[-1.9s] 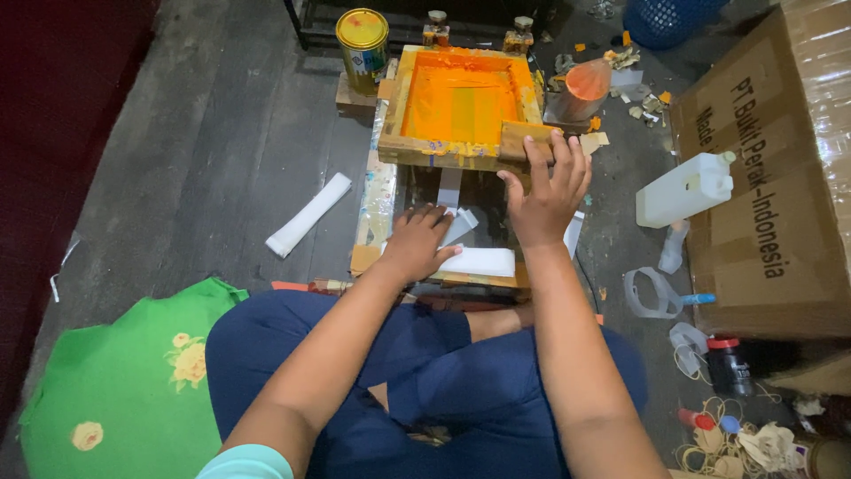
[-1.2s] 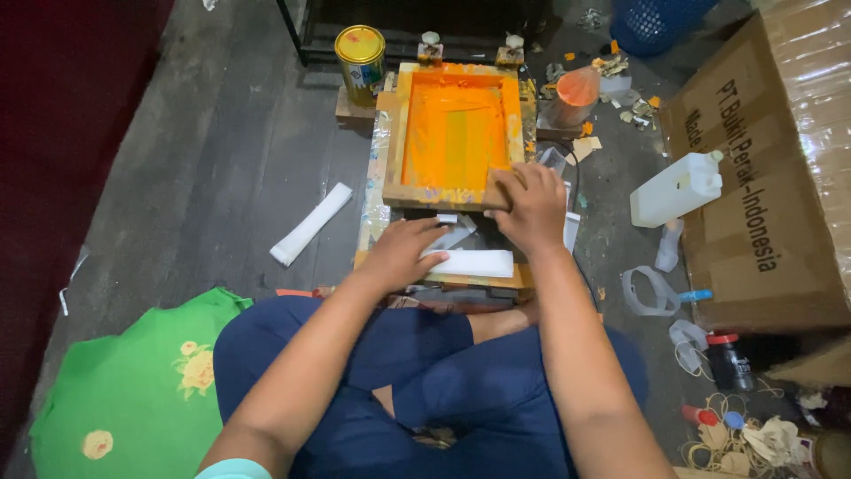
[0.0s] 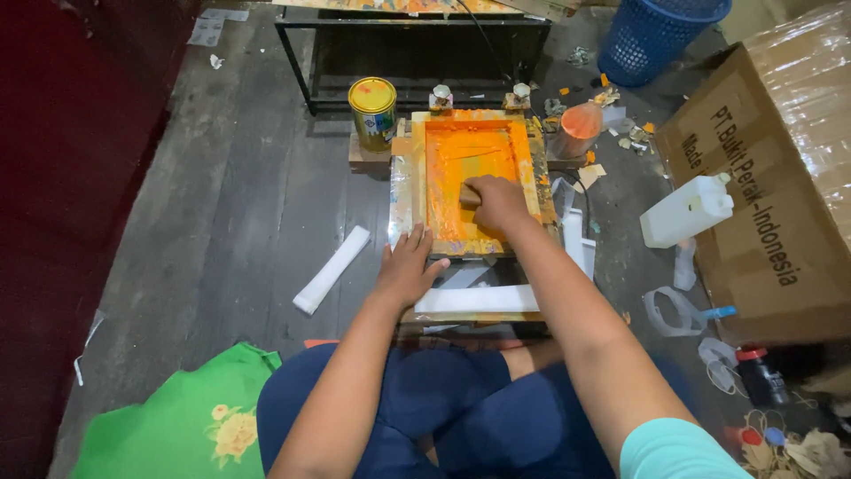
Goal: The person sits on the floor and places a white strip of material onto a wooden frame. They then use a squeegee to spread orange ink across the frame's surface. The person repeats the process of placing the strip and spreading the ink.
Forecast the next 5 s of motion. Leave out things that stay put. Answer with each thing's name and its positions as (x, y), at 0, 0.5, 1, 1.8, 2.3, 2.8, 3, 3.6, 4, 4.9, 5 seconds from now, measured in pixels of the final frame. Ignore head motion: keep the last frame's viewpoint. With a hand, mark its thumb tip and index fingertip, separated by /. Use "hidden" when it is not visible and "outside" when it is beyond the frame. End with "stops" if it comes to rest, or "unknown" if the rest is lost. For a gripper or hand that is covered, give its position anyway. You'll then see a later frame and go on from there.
wooden squeegee: (479, 196) (486, 221) (479, 189) (482, 216) (479, 206) (483, 227) (479, 198) (480, 227) stops
right hand: (482, 217)/(467, 185) (491, 232)/(474, 220) (486, 200)/(472, 189) (487, 229)/(476, 217) (489, 217)/(469, 201) (497, 237)/(475, 225) (492, 207)/(476, 193) (497, 237)/(477, 220) (500, 220)/(490, 223) (501, 236)/(479, 226) (499, 231)/(481, 222)

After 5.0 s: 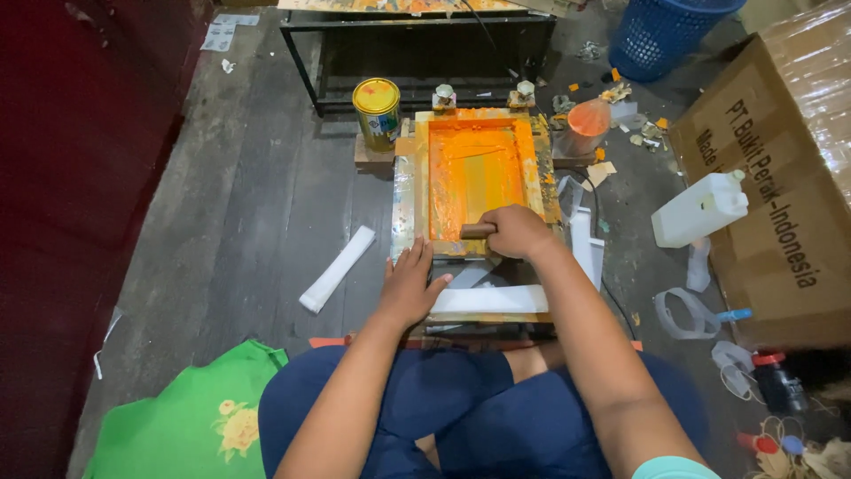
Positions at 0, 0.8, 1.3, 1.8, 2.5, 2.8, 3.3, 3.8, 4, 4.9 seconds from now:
wooden squeegee: (481, 230) (481, 216) (480, 224) (478, 210) (477, 216) (480, 213) (479, 229) (483, 206) (482, 217) (481, 219)
right hand: (499, 238)/(482, 229) (491, 230)/(477, 206) (498, 228)/(484, 229) (490, 222)/(478, 202) (495, 222)/(482, 215) (491, 227)/(479, 205) (495, 235)/(489, 236) (494, 218)/(480, 199) (493, 227)/(479, 209) (492, 229)/(477, 211)

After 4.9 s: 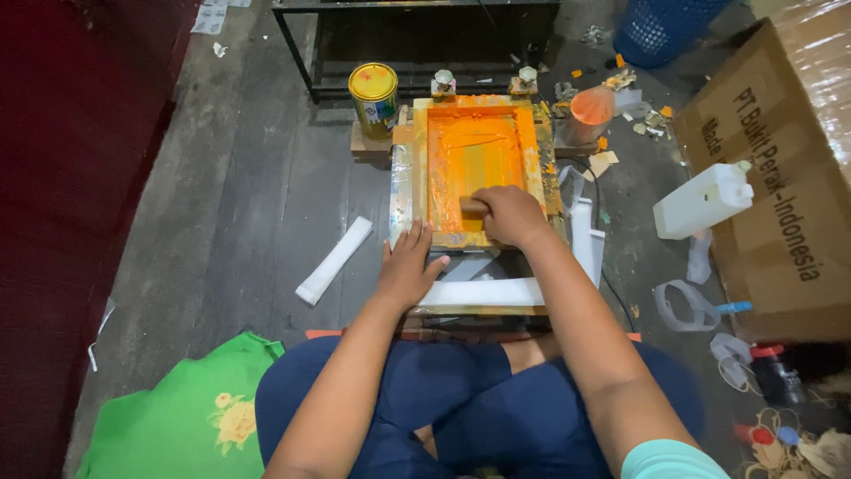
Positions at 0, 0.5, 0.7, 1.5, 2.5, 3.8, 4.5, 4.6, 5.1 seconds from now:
wooden squeegee: (480, 206) (499, 222) (517, 222) (521, 203) (518, 217) stops
translucent white strip: hidden hidden hidden hidden (448, 280) (520, 405) outside outside outside
left hand: (448, 256)/(428, 226) (446, 268)/(429, 241) (444, 267)/(435, 248) (469, 262)/(475, 248) (408, 286)/(421, 279) (435, 433)/(431, 406) outside outside outside
right hand: (491, 217)/(476, 198) (514, 228)/(497, 212) (530, 240)/(514, 210) (515, 228)/(514, 202) (514, 236)/(511, 206) (591, 397)/(594, 382) outside outside outside

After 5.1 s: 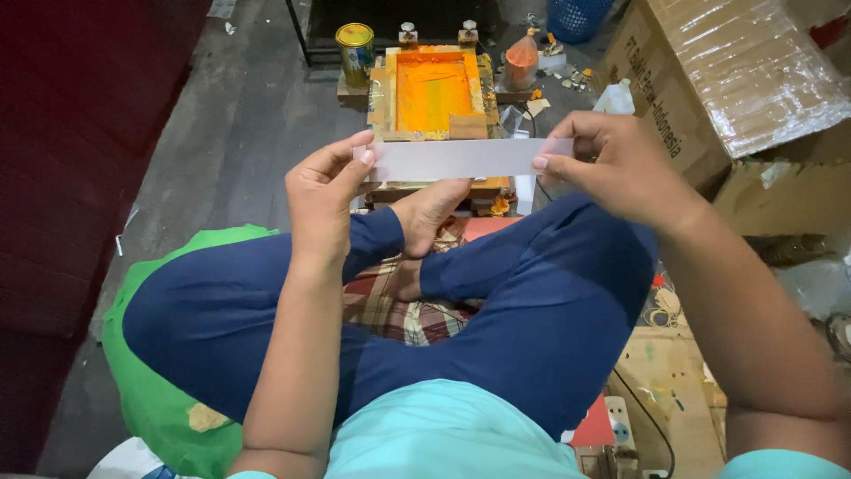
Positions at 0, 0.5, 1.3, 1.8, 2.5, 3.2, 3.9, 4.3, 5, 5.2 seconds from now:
translucent white strip: (461, 160) (452, 156) (443, 137) (439, 98) (433, 120) (452, 113) (475, 132) (470, 128) (443, 119) (433, 117)
left hand: (371, 154)/(366, 133) (355, 156)/(353, 135) (352, 132)/(341, 107) (360, 94)/(354, 73) (390, 121)/(387, 118) (401, 111)/(397, 106) (427, 138)/(423, 128) (423, 135)/(419, 127) (394, 118)/(390, 111) (384, 114)/(381, 108)
right hand: (541, 163)/(540, 158) (540, 163)/(547, 159) (526, 146)/(531, 140) (508, 98)/(516, 98) (473, 106)/(475, 108) (467, 114)/(462, 109) (430, 125)/(427, 121) (433, 122)/(431, 122) (450, 110)/(448, 108) (455, 108)/(454, 107)

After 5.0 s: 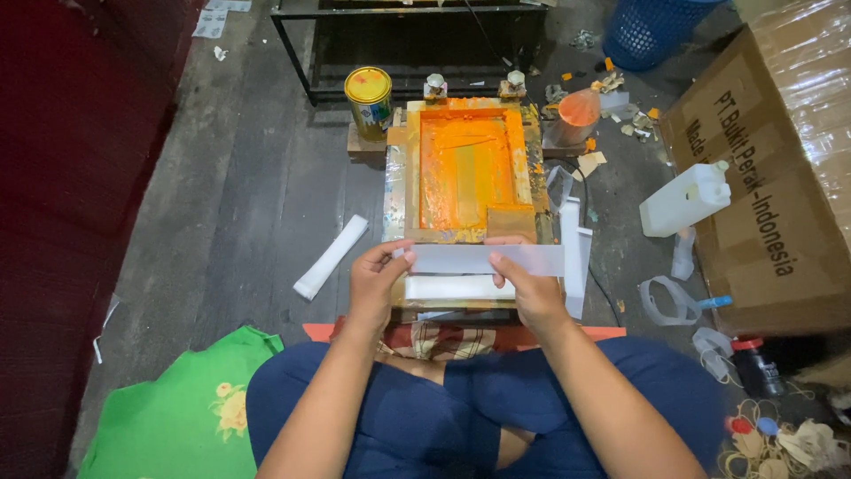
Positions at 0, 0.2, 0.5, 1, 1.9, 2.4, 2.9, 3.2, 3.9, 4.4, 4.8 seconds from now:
translucent white strip: (481, 259) (467, 256) (447, 250) (440, 248) (414, 274) (423, 267) (463, 254) (469, 248) (473, 239) stops
left hand: (415, 257)/(409, 240) (401, 251)/(397, 236) (383, 242)/(378, 229) (372, 241)/(370, 226) (451, 273)/(457, 256) (434, 264)/(439, 246) (421, 257)/(425, 239) (415, 255)/(417, 238) (400, 248)/(396, 244) (401, 258)/(399, 245) (402, 254)/(401, 237)
right hand: (491, 255)/(487, 242) (498, 251)/(495, 239) (508, 247)/(504, 232) (511, 244)/(505, 234) (471, 278)/(476, 270) (495, 264)/(499, 256) (533, 243)/(539, 236) (540, 237)/(547, 231) (540, 239)/(541, 230) (538, 240)/(546, 236) (533, 241)/(547, 224)

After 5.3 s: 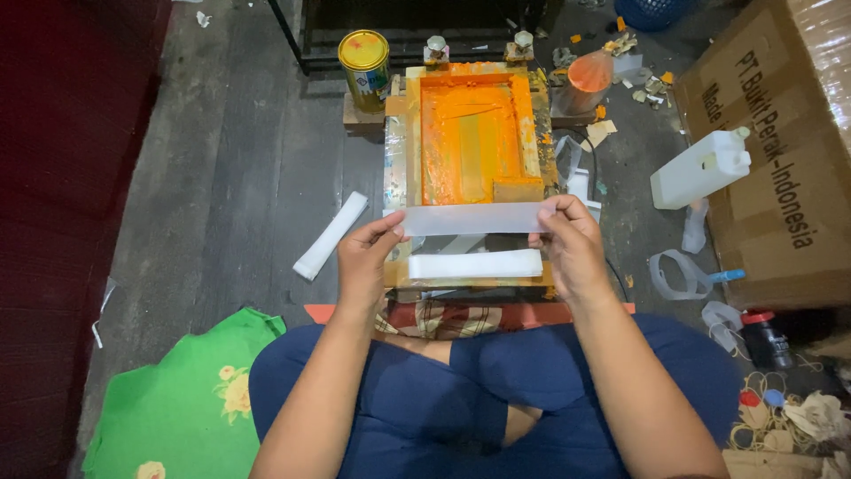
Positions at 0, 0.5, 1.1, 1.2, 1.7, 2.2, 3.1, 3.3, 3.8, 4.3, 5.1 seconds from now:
translucent white strip: (476, 220) (493, 226) (531, 259) (531, 260) (514, 256) (491, 247) (443, 230) stops
left hand: (404, 231)/(398, 214) (417, 237)/(411, 218) (448, 262)/(453, 241) (447, 262)/(452, 242) (437, 249)/(435, 241) (425, 237)/(415, 225) (379, 220)/(365, 205) (379, 220)/(361, 197) (378, 220)/(363, 203) (378, 220)/(363, 208) (377, 219)/(364, 213)
right hand: (543, 210)/(544, 206) (512, 230)/(505, 205) (475, 250)/(470, 231) (476, 248)/(470, 230) (476, 251)/(472, 231) (485, 244)/(482, 224) (499, 234)/(497, 213) (504, 231)/(499, 211) stops

